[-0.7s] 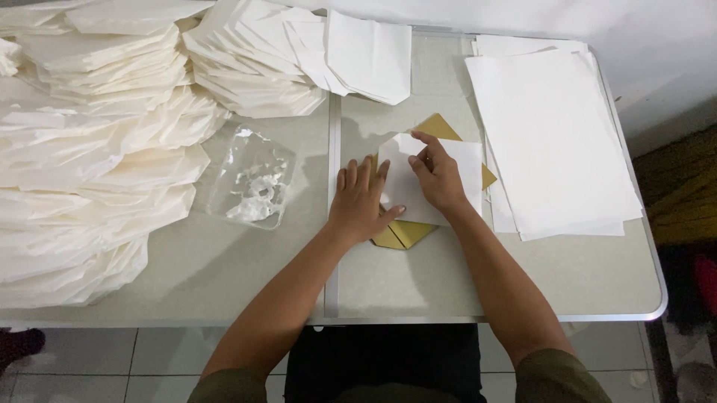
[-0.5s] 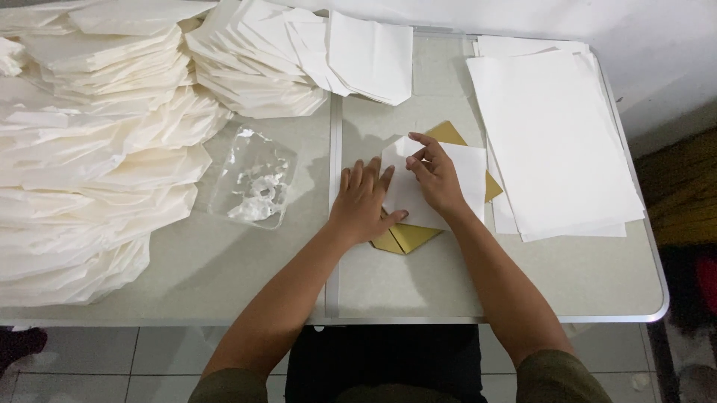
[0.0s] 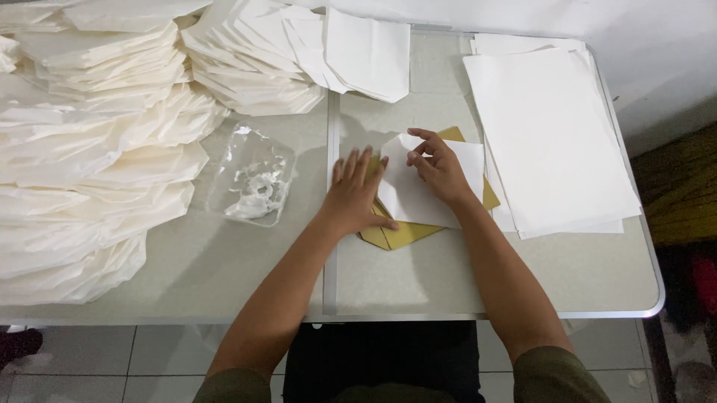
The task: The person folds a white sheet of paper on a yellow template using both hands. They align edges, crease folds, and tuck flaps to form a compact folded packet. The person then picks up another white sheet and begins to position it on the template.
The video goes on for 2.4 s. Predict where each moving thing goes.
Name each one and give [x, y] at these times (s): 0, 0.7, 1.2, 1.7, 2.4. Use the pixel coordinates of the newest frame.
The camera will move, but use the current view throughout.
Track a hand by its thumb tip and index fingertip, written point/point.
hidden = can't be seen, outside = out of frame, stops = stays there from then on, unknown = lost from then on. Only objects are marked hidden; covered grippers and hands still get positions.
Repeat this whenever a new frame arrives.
yellow folding template: [423, 190] [414, 185] stops
left hand: [404, 230]/[387, 159] [407, 204]/[386, 170] [386, 209]/[361, 159] [394, 213]/[347, 159] [400, 211]/[353, 159]
right hand: [412, 154]/[409, 134] [413, 159]/[409, 136] [378, 160]/[370, 157] [364, 135]/[358, 138] [371, 107]/[366, 113]

